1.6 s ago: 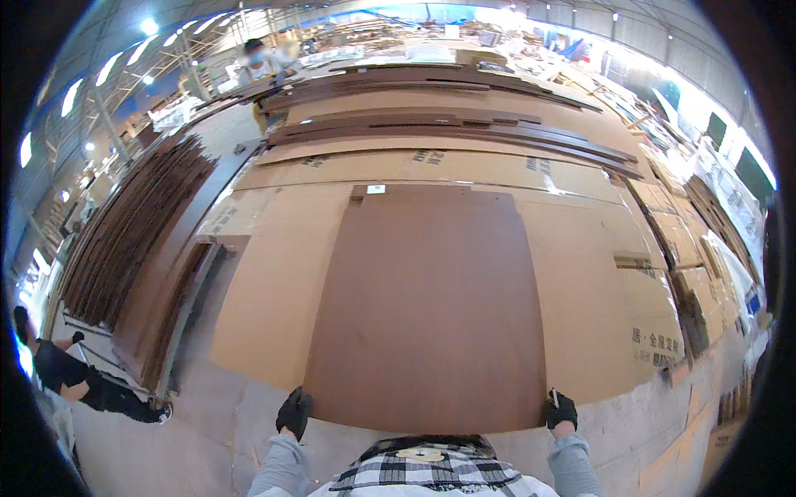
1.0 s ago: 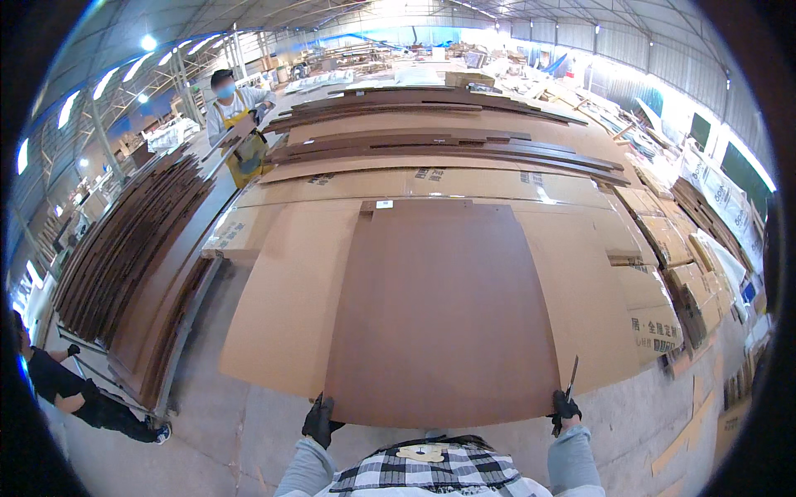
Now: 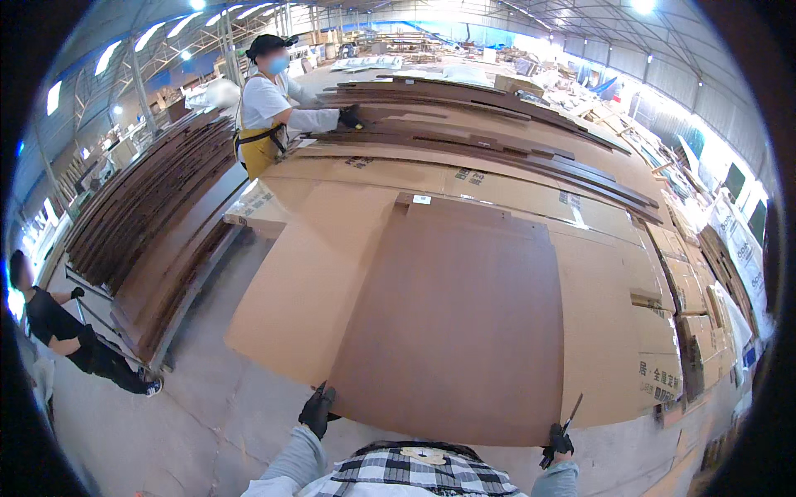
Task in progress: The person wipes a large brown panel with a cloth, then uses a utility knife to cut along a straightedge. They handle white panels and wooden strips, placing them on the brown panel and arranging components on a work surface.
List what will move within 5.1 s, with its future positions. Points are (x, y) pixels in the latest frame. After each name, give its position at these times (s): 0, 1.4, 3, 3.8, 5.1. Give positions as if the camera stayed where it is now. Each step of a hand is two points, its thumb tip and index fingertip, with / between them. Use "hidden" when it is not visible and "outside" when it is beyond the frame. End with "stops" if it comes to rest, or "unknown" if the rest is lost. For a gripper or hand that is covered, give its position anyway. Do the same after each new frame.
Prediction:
large brown panel: (454, 317) (343, 462) stops
utility knife: (567, 422) (362, 412) (271, 456) outside outside
left hand: (331, 390)/(333, 383) outside outside outside unknown
right hand: (558, 425)/(551, 432) (342, 419)/(334, 413) (275, 467)/(284, 463) outside outside

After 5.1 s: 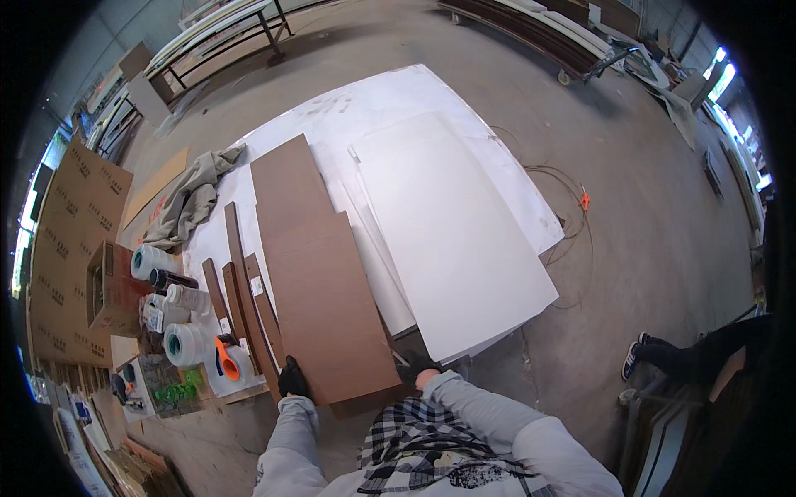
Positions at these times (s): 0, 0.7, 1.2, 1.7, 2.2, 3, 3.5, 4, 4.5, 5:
utility knife: (400, 359) (526, 276) (526, 294) (534, 319) (499, 328) outside outside outside outside outside
plain white panel: (450, 236) (444, 239) (445, 244) (454, 283) (426, 327) (518, 483) outside outside outside outside
left hand: (289, 358)/(291, 365) (431, 314)/(410, 323) (420, 322)/(402, 334) (415, 354)/(405, 365) (362, 376)/(349, 379) (443, 470)/(447, 432) outside outside unknown
right hand: (398, 364)/(402, 351) (523, 292)/(532, 282) (521, 309)/(529, 304) (524, 317)/(523, 319) (480, 334)/(490, 332) outside outside outside outside outside

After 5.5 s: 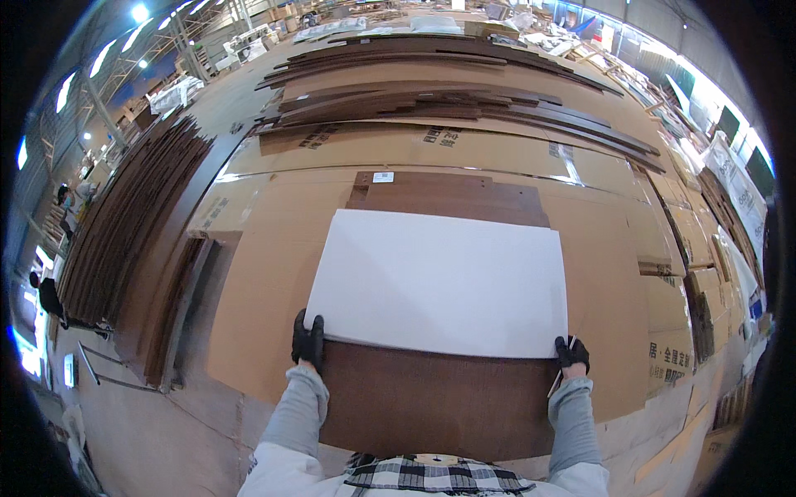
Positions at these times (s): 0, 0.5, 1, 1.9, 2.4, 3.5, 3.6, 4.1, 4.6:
utility knife: (570, 348) (574, 297) (571, 274) (583, 426) (567, 444) (574, 292) (564, 278) (577, 281) (469, 176)
plain white panel: (442, 283) (447, 235) (444, 224) (435, 368) (432, 391) (433, 375) stops
white panel with holes and label: hidden hidden hidden (442, 228) (442, 228) (452, 225) (446, 224) (443, 227) (421, 227)
left hand: (320, 320)/(306, 310) (339, 261)/(319, 254) (337, 254)/(322, 250) (299, 389)/(298, 398) (326, 452)/(312, 403) (333, 263)/(313, 250) (340, 257)/(319, 249) (350, 262)/(328, 258) (440, 288)/(450, 267)
right hand: (559, 340)/(565, 338) (561, 290)/(567, 294) (557, 273)/(573, 274) (569, 421)/(572, 416) (555, 439)/(564, 430) (564, 288)/(574, 283) (551, 276)/(565, 266) (564, 283)/(573, 286) (461, 186)/(464, 173)

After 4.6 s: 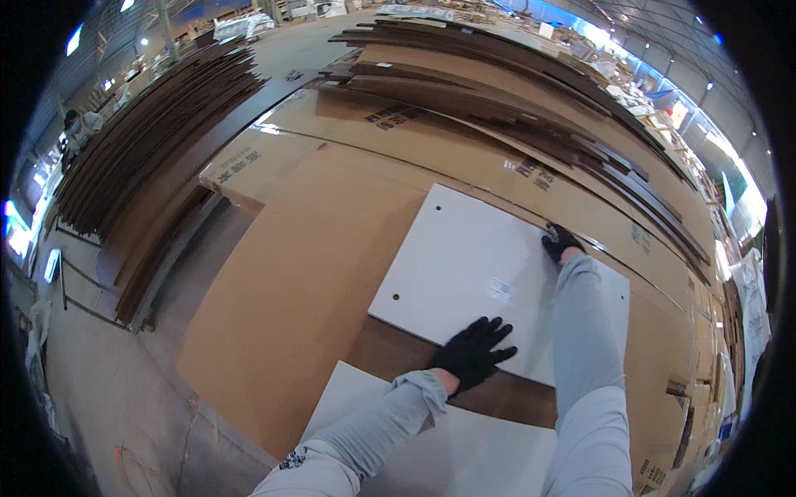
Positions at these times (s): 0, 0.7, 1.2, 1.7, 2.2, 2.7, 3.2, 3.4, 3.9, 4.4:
utility knife: (553, 232) (548, 217) (544, 310) (540, 486) (537, 477) (534, 447) (456, 462) (414, 465) outside outside
white panel with holes and label: (498, 286) (484, 274) (509, 278) (502, 356) stops
left hand: (493, 366)/(516, 347) (499, 358)/(519, 339) (503, 359)/(520, 336) (499, 489)/(524, 472) outside outside outside outside outside outside
right hand: (543, 241)/(548, 226) (543, 228)/(550, 231) (535, 329)/(537, 333) (539, 475)/(535, 471) (534, 468)/(531, 463) (541, 430)/(531, 423) (419, 451)/(418, 436) (378, 475)/(377, 459) outside outside

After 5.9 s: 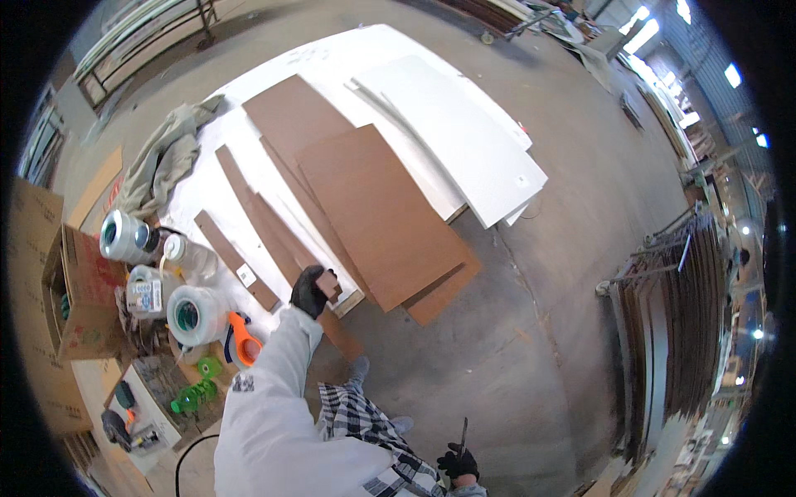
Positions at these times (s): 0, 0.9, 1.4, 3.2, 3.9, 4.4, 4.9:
utility knife: (463, 441) outside outside outside outside outside (588, 486)
wide brown strip with holes: (289, 242) outside outside outside stops
narrow brown strip: (305, 255) outside outside outside outside outside outside
left hand: (315, 272)/(321, 272) outside outside outside outside/(580, 493) (592, 440)/(591, 441) (626, 403)/(624, 401)
right hand: (446, 455)/(449, 446) outside outside outside outside outside (591, 481)/(586, 483)

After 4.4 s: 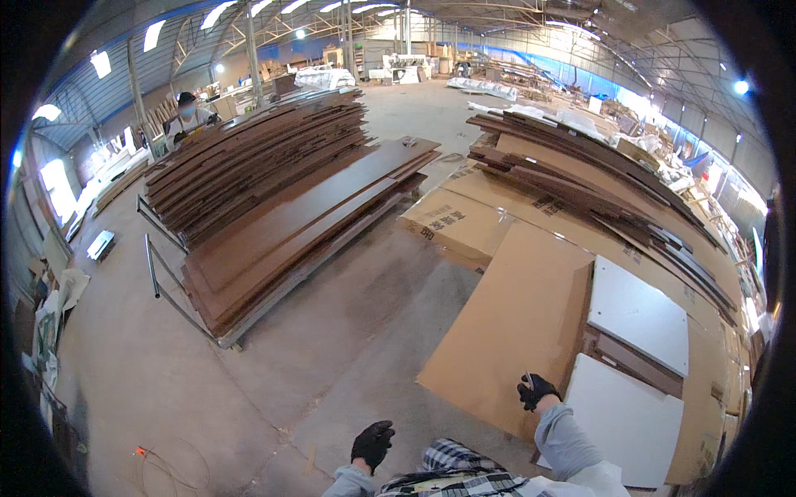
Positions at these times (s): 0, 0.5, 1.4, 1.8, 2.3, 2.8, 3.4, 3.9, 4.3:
utility knife: (529, 380) (473, 322) (495, 272) (490, 269) (477, 266) (460, 286) (450, 295) (455, 276) (455, 276)
left hand: (388, 433)/(390, 424) (325, 359)/(325, 356) (351, 226)/(354, 227) (421, 187)/(424, 190) (515, 176)/(523, 165) (529, 173)/(541, 175) (540, 180)/(551, 180) (555, 207)/(566, 201) (546, 199)/(551, 203)
right hand: (519, 384)/(522, 383) (464, 327)/(469, 331) (494, 264)/(490, 271) (488, 265)/(485, 270) (467, 259)/(469, 265) (459, 278)/(455, 285) (448, 289)/(444, 292) (451, 267)/(448, 275) (456, 266)/(450, 274)

